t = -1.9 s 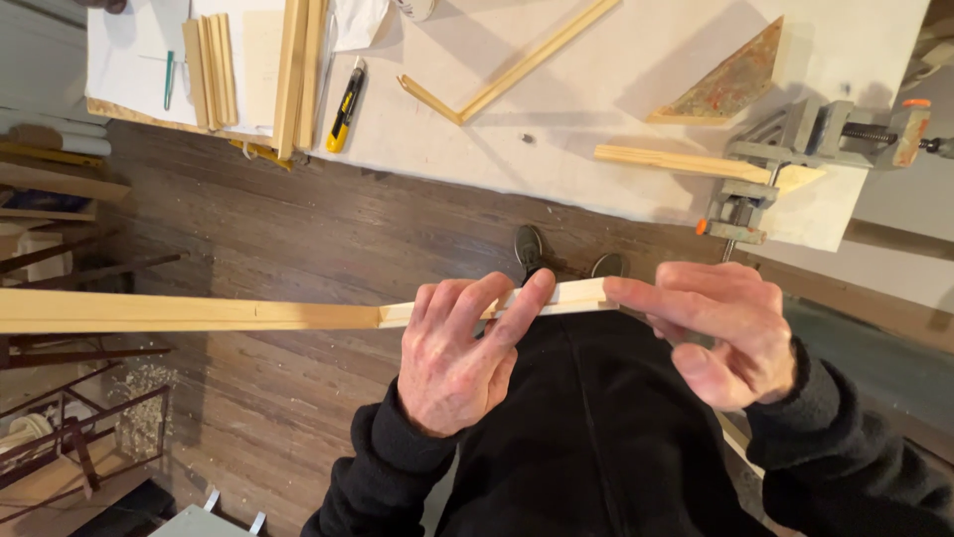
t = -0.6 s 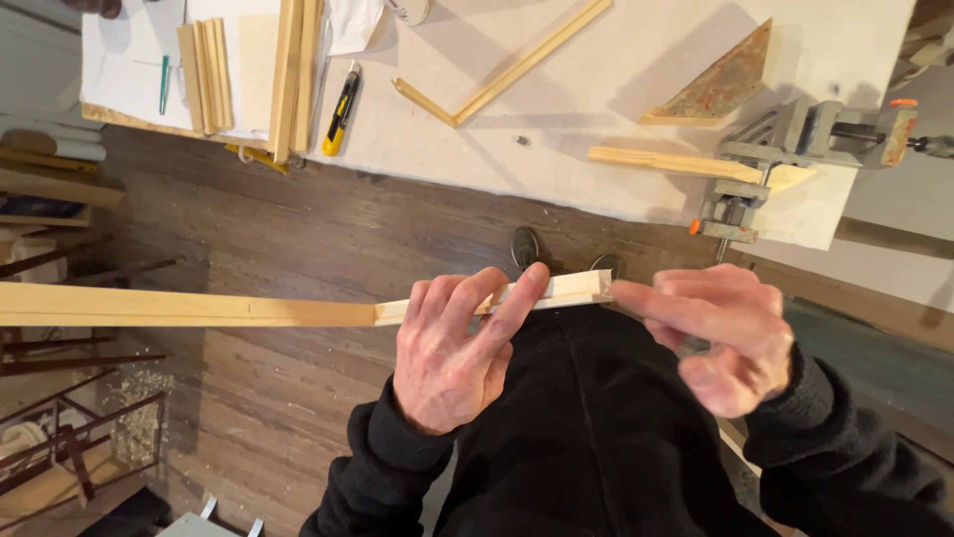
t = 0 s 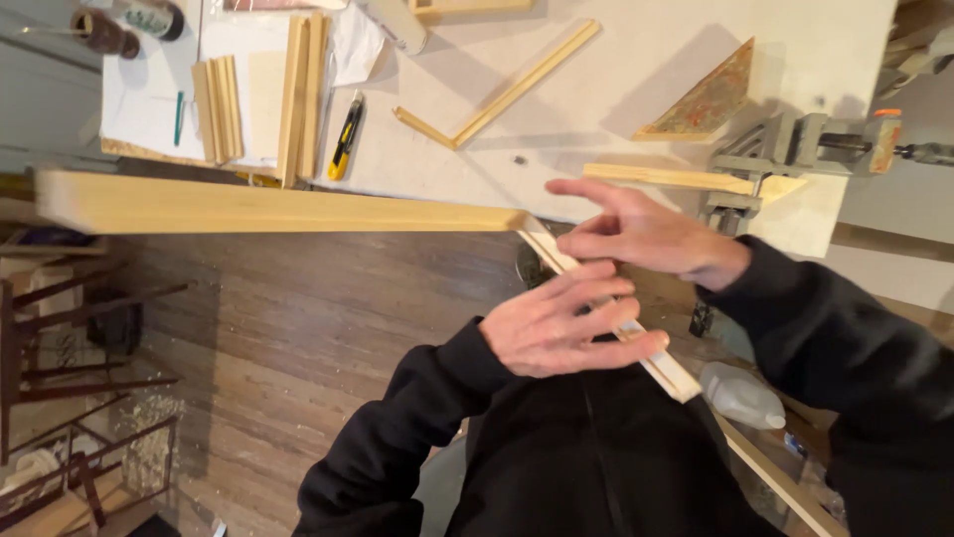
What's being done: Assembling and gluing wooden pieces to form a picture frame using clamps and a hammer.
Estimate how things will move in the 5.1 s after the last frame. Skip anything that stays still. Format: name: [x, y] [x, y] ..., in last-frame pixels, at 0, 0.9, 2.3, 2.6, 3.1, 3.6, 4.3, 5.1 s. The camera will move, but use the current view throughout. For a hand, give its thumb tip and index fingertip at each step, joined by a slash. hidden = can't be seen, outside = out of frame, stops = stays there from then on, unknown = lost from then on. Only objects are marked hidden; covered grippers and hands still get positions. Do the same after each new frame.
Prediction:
L-shaped wooden frame half: [417, 216] [799, 8] [743, 26] stops
L-shaped wooden frame half: [492, 109] [487, 120] [361, 206] [346, 220] [327, 236] [324, 248] stops
left hand: [606, 339]/[657, 331] [550, 95]/[533, 49] [475, 236]/[491, 185] [467, 255]/[481, 201] [459, 274]/[474, 220] [459, 283]/[474, 231] [461, 292]/[476, 240] [459, 291]/[473, 240]
right hand: [568, 242]/[550, 183] [830, 46]/outside [627, 205]/[597, 176] [612, 225]/[579, 197] [614, 232]/[583, 203] [602, 242]/[573, 213] [618, 252]/[580, 231] [631, 268]/[587, 244]

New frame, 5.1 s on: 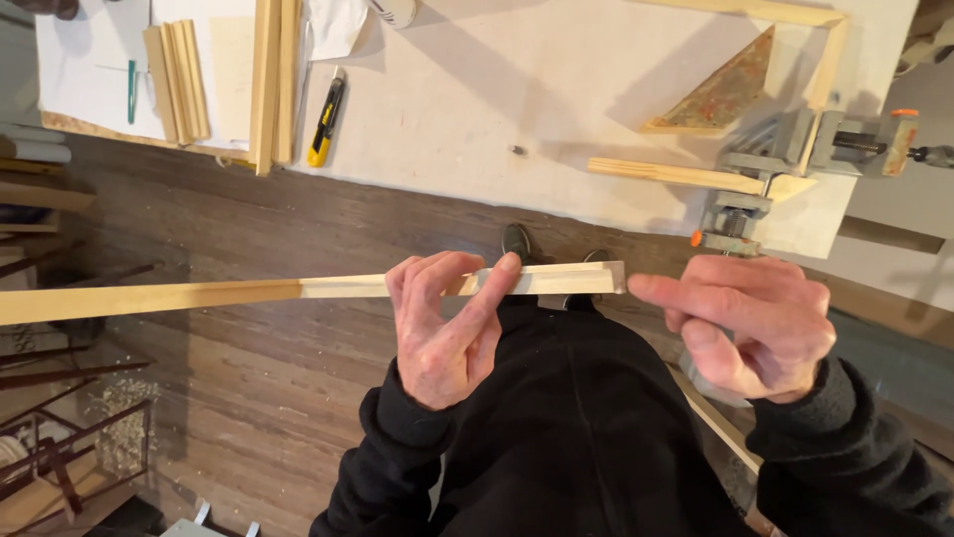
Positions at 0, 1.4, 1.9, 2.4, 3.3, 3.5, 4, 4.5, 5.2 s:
L-shaped wooden frame half: [347, 286] [341, 288] [340, 287] [343, 287] [316, 256] [397, 322] [419, 264] [363, 255] [342, 339]
left hand: [484, 311]/[508, 263] [483, 311]/[508, 261] [483, 309]/[508, 260] [480, 314]/[507, 262] [403, 358]/[416, 308] [245, 434]/[269, 382] [311, 314]/[241, 225] [578, 284]/[644, 219] [532, 321]/[585, 285]
right hand: [683, 303]/[639, 277] [678, 305]/[620, 252] [676, 305]/[627, 253] [682, 323]/[633, 257] [681, 194]/[688, 122] [640, 199]/[660, 98] [655, 228]/[682, 116] [596, 252]/[637, 142] [682, 302]/[664, 278]

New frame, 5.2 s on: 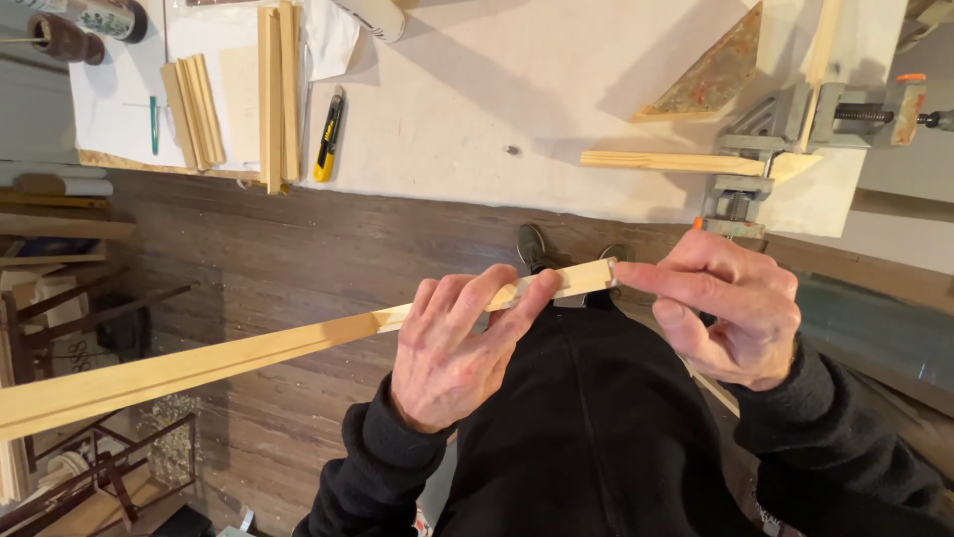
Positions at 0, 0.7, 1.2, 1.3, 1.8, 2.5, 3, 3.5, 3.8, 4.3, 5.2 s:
L-shaped wooden frame half: [320, 336] [323, 331] [321, 330] [320, 330] [321, 327] [319, 324] [322, 320] [320, 320] [316, 324] [323, 321] [546, 211]
left hand: [509, 314]/[551, 273] [508, 325]/[550, 283] [509, 325]/[551, 286] [509, 327]/[550, 286] [507, 329]/[550, 286] [507, 330]/[549, 284] [504, 332]/[548, 284] [503, 333]/[547, 285] [492, 334]/[541, 282] [476, 327]/[520, 276] [545, 320]/[582, 264]
right hand: [654, 287]/[634, 263] [671, 291]/[634, 270] [672, 292]/[640, 277] [675, 301]/[644, 289] [665, 301]/[633, 289] [666, 297]/[636, 285] [675, 296]/[649, 279] [670, 293]/[642, 270] [670, 291]/[647, 258] [611, 284]/[580, 269] [616, 310]/[606, 270]

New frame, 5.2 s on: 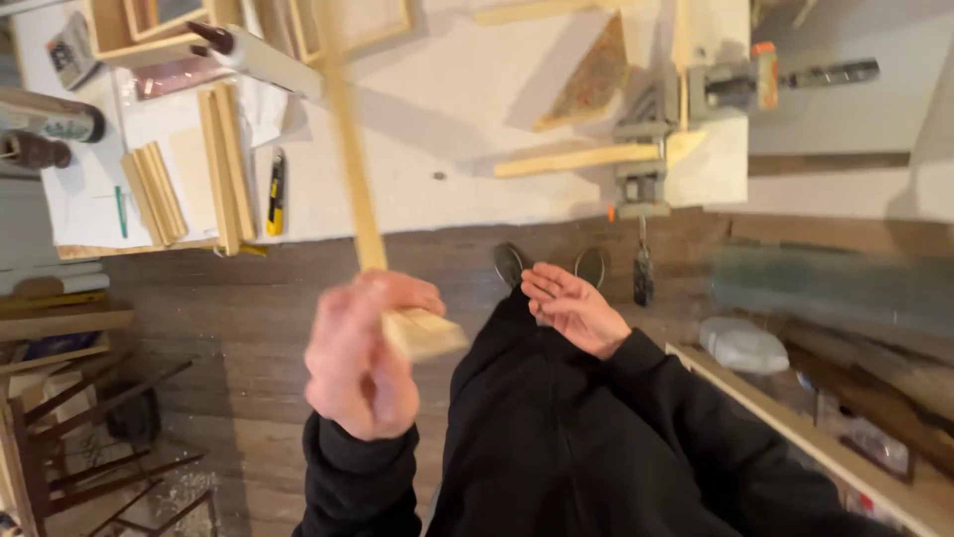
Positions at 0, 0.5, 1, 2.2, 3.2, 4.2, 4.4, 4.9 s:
L-shaped wooden frame half: [596, 3] [596, 3] [596, 3] [596, 3] [596, 3] outside outside outside
L-shaped wooden frame half: [364, 224] [539, 209] [536, 174] [534, 151] stops
mottled triangular plate: [592, 82] [592, 82] [592, 82] [592, 82] [592, 82] [657, 81] [668, 76] [673, 78]
left hand: [385, 321]/[384, 266] [437, 112]/[438, 60] [471, 78]/[480, 62] [421, 159]/[465, 89] [830, 78]/[853, 43] [641, 84]/[641, 51] [657, 79]/[660, 45] [660, 82]/[664, 48]
right hand: [550, 301]/[536, 265] [646, 318]/[634, 312] [640, 321]/[630, 312] [506, 255]/[495, 187] [889, 254]/[874, 171] [702, 44]/[711, 7] [699, 44]/[698, 6] [700, 41]/[702, 3]

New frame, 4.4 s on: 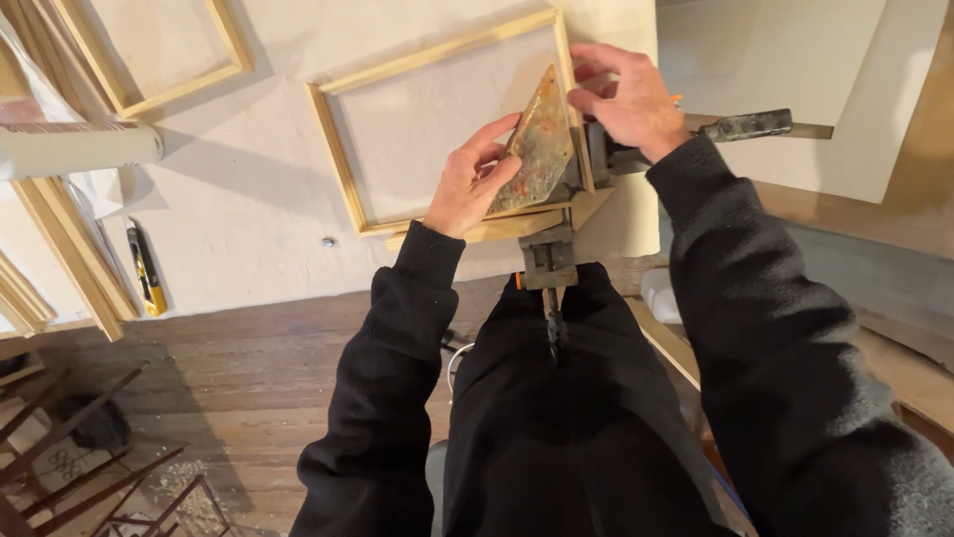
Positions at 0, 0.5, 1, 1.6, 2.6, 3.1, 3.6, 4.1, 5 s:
L-shaped wooden frame half: [507, 30] [512, 22] [432, 11] stops
L-shaped wooden frame half: [402, 227] [402, 227] [402, 227] [402, 227] [384, 232] [401, 228] [401, 210] [394, 201] [391, 208]
mottled triangular plate: [537, 146] [546, 144] [542, 161] [535, 177] [533, 182] [524, 177] [529, 136] [531, 123] [522, 122]
grey screw clamp with black handle: [547, 258] [547, 258] [547, 258] [547, 258] [547, 258] [547, 258] [547, 258] [533, 238] [525, 239]
left hand: [518, 161]/[520, 115] [526, 158]/[529, 114] [524, 156]/[534, 118] [493, 243]/[480, 176] [455, 247]/[461, 217] [496, 254]/[522, 232] [502, 221]/[520, 204] [511, 212]/[518, 198] [512, 215]/[513, 198]
right hand: [573, 100]/[570, 50] [575, 94]/[575, 45] [563, 113]/[554, 73] [557, 195]/[530, 138] [550, 202]/[513, 151] [541, 195]/[511, 143] [573, 259]/[598, 237] [548, 313]/[542, 302] [546, 316]/[549, 299]

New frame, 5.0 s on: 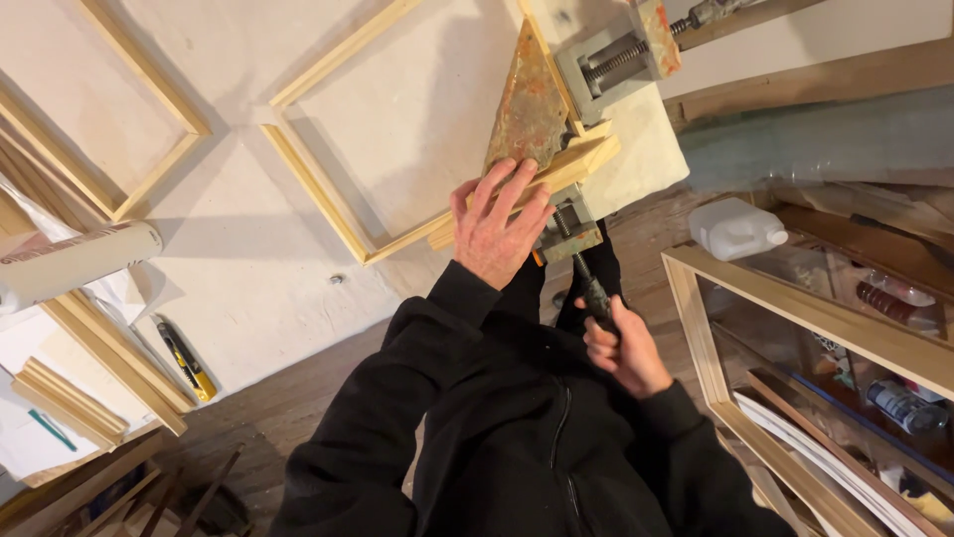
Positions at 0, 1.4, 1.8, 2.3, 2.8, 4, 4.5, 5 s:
L-shaped wooden frame half: [380, 24] [380, 24] [380, 24] [380, 24] [380, 24] [441, 3] outside outside
mottled triangular plate: [529, 104] [538, 106] [540, 111] [548, 112] [547, 111] [547, 118] stops
grey screw clamp with black handle: [566, 228] [573, 230] [573, 231] [571, 235] [580, 234] [582, 271] stops
left hand: [546, 206]/[542, 187] [554, 208]/[548, 192] [554, 208]/[549, 193] [547, 207]/[550, 193] [556, 208]/[551, 197] [592, 226]/[595, 164] stops
right hand: [612, 304]/[610, 285] [595, 313]/[609, 289] [611, 301]/[595, 300] [609, 307]/[584, 319] [577, 289]/[596, 307] outside outside unknown

